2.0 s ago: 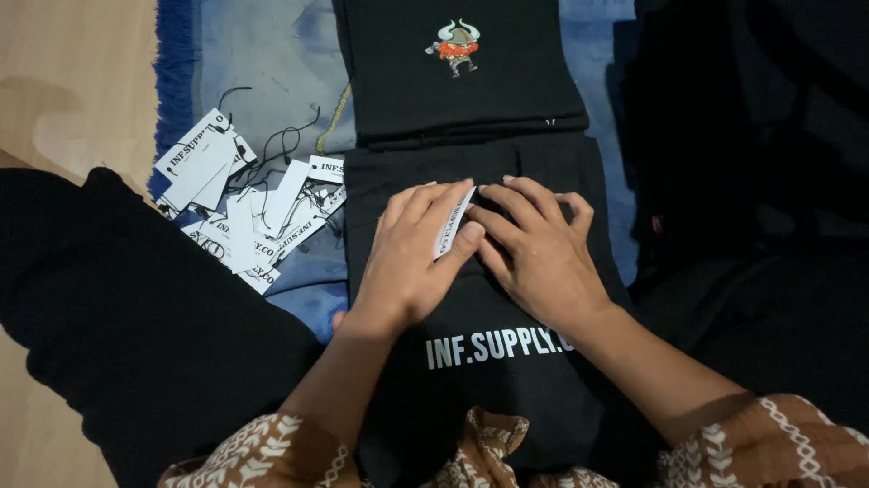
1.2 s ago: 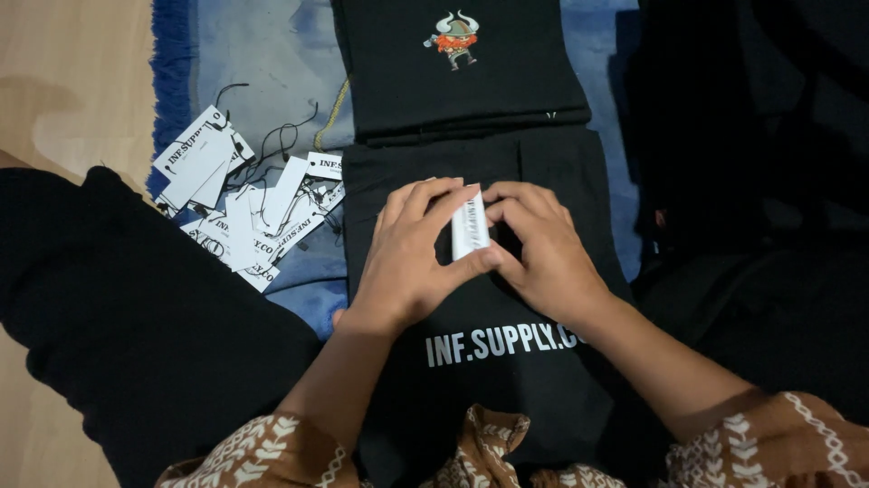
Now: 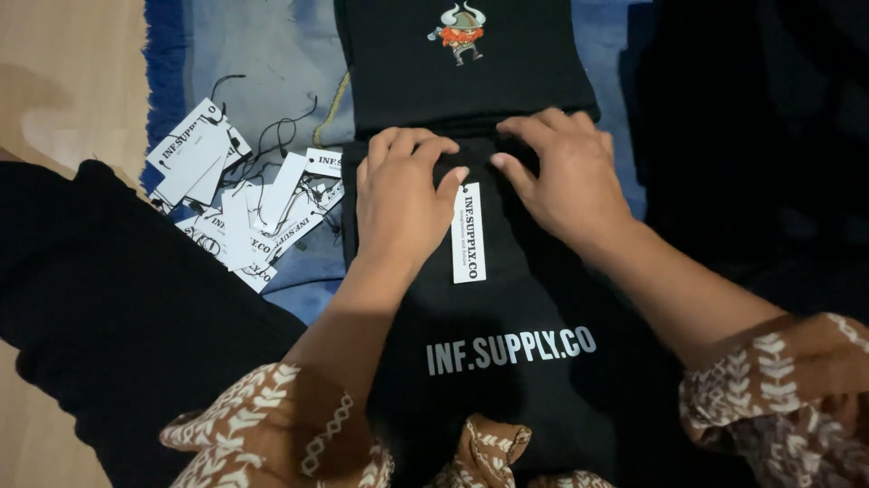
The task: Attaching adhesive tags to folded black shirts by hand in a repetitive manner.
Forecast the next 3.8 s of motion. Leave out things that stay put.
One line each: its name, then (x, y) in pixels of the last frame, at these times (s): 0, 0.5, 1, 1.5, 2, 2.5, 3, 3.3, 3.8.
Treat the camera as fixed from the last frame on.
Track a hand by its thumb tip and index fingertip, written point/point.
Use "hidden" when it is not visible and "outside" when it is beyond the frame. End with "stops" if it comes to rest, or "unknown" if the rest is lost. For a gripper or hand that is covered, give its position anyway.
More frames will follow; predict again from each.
white INF.SUPPLY.CO hang tag: (468, 233) (470, 234) (455, 211) (459, 240) (467, 237) stops
left hand: (460, 169)/(456, 152) (474, 178)/(464, 171) (453, 173)/(457, 171) (488, 204)/(452, 167) (452, 172)/(455, 175) (443, 170)/(445, 161) (418, 191)/(411, 164) (419, 186)/(403, 147) (381, 197)/(361, 156)
right hand: (501, 160)/(501, 131) (491, 173)/(493, 162) (507, 162)/(495, 160) (500, 160)/(494, 157) (506, 169)/(493, 162) (520, 170)/(522, 156) (532, 195)/(537, 158) (534, 192)/(537, 146) (563, 186)/(590, 137)

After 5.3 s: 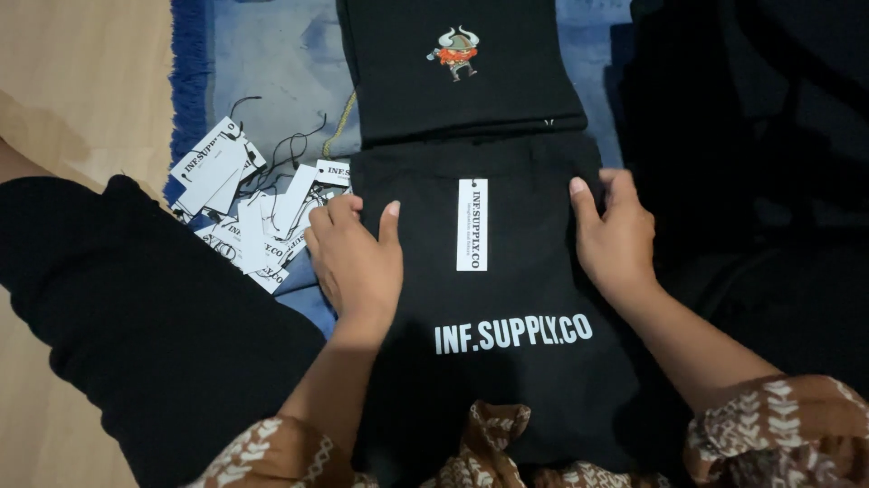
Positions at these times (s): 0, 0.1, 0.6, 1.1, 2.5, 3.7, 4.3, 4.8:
folded black shirt with white INF.SUPPLY.CO print: (498, 296) (497, 295) (505, 284) (499, 284) (484, 218) (441, 53) (446, 12) (431, 38)
white INF.SUPPLY.CO hang tag: (472, 225) (471, 226) (482, 212) (473, 210) (457, 131) outside outside outside
left hand: (390, 206)/(360, 207) (393, 207)/(361, 214) (415, 204)/(371, 213) (396, 187)/(362, 198) (382, 153)/(352, 147) outside (321, 10)/outside (344, 68)/(318, 36)
right hand: (574, 184)/(595, 181) (567, 187)/(583, 198) (574, 184)/(604, 192) (581, 175)/(585, 188) (556, 175)/(554, 154) (539, 23)/outside (541, 32)/outside (538, 62)/(537, 26)

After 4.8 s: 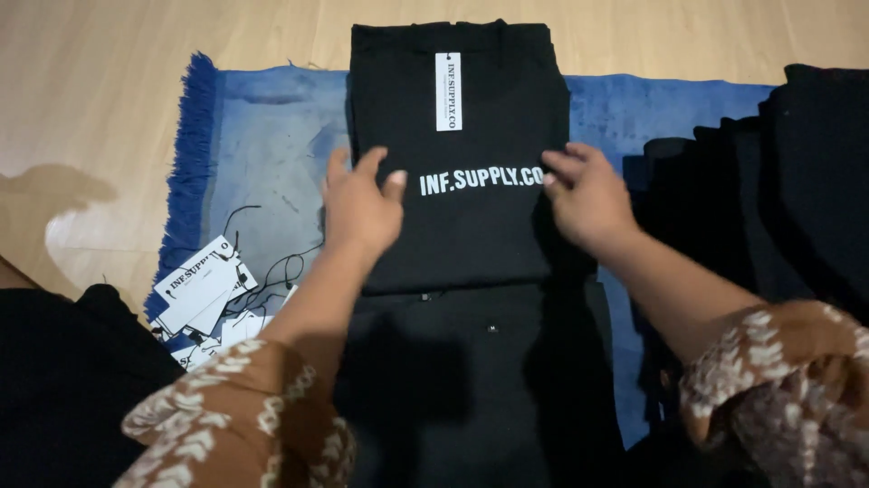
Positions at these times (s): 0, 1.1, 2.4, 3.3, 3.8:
folded black shirt with white INF.SUPPLY.CO print: (470, 164) (485, 116) stops
white INF.SUPPLY.CO hang tag: (448, 92) (470, 84) stops
left hand: (400, 177)/(383, 153) (480, 256)/(468, 222) (372, 268)/(371, 279) (494, 263)/(501, 260) (491, 265)/(491, 258)
right hand: (548, 185)/(548, 159) (487, 268)/(493, 233) (495, 270)/(499, 238) (496, 281)/(498, 258) (509, 268)/(510, 269)

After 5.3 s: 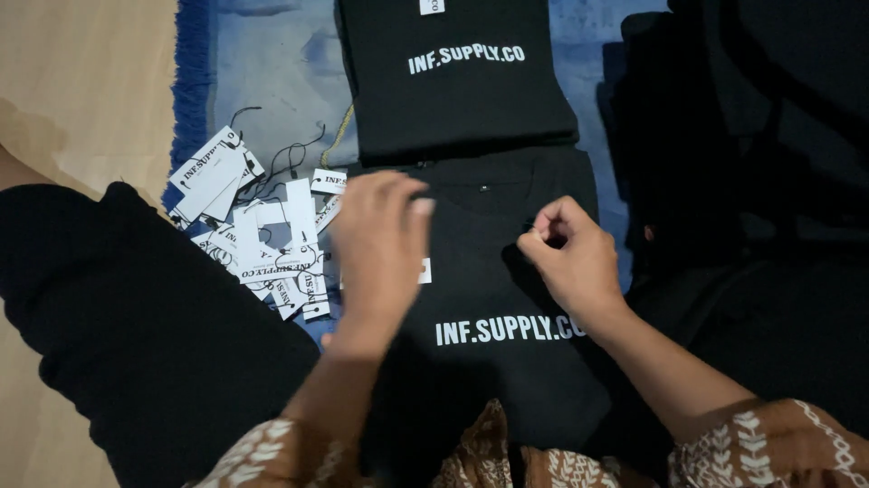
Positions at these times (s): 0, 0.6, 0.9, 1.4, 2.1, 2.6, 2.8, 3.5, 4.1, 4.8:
white INF.SUPPLY.CO hang tag: (387, 271) (375, 277) (340, 288) (340, 268) (339, 235) (346, 237) (337, 237) (324, 260) (323, 251) (327, 244)
left hand: (422, 199)/(418, 186) (503, 246)/(494, 247) (455, 232)/(445, 230) (391, 203)/(362, 242) (514, 235)/(523, 204) (522, 234)/(520, 233) (494, 212)/(493, 209) (461, 208)/(458, 213) (468, 184)/(464, 191) (468, 216)/(469, 214)
right hand: (530, 241)/(534, 239) (532, 231)/(534, 230) (522, 230)/(522, 230) (509, 236)/(516, 244) (522, 226)/(522, 227) (544, 221)/(535, 215) (517, 227)/(519, 212) (480, 208)/(491, 204) (492, 198)/(485, 190) (491, 225)/(491, 219)

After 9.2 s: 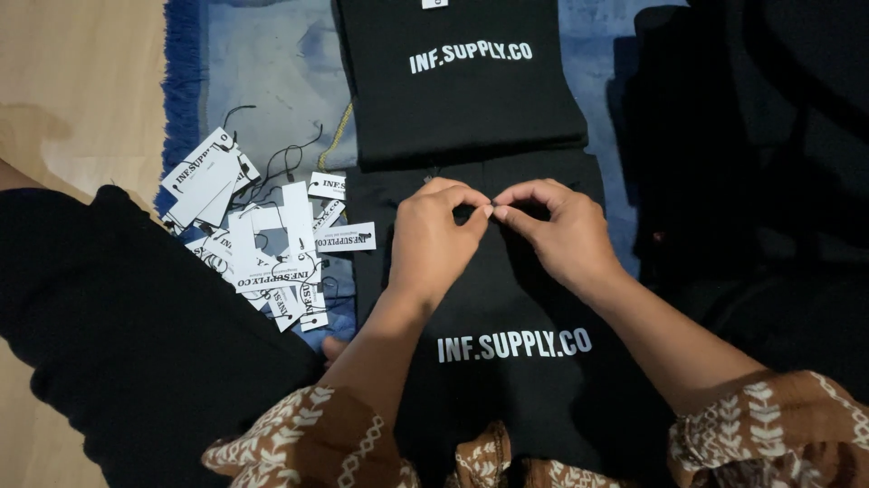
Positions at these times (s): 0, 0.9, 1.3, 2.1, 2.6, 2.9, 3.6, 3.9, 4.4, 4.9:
white INF.SUPPLY.CO hang tag: (341, 237) (341, 237) (340, 236) (336, 234) (340, 234) (379, 245) (467, 211) (473, 210) (485, 229) (475, 224)
left hand: (480, 208)/(484, 205) (478, 210)/(482, 215) (479, 213)/(481, 213) (483, 209)/(480, 213) (475, 213)/(474, 218) (472, 213)/(471, 215) (494, 208)/(460, 177) (452, 204)/(452, 171) (519, 296)/(495, 203) (501, 232)/(487, 197)
right hand: (502, 219)/(502, 207) (501, 215)/(501, 206) (499, 214)/(500, 207) (503, 209)/(501, 208) (520, 193)/(513, 190) (587, 168)/(587, 163) (530, 219)/(533, 170) (519, 224)/(526, 181) (536, 240)/(543, 237) (552, 229)/(549, 227)

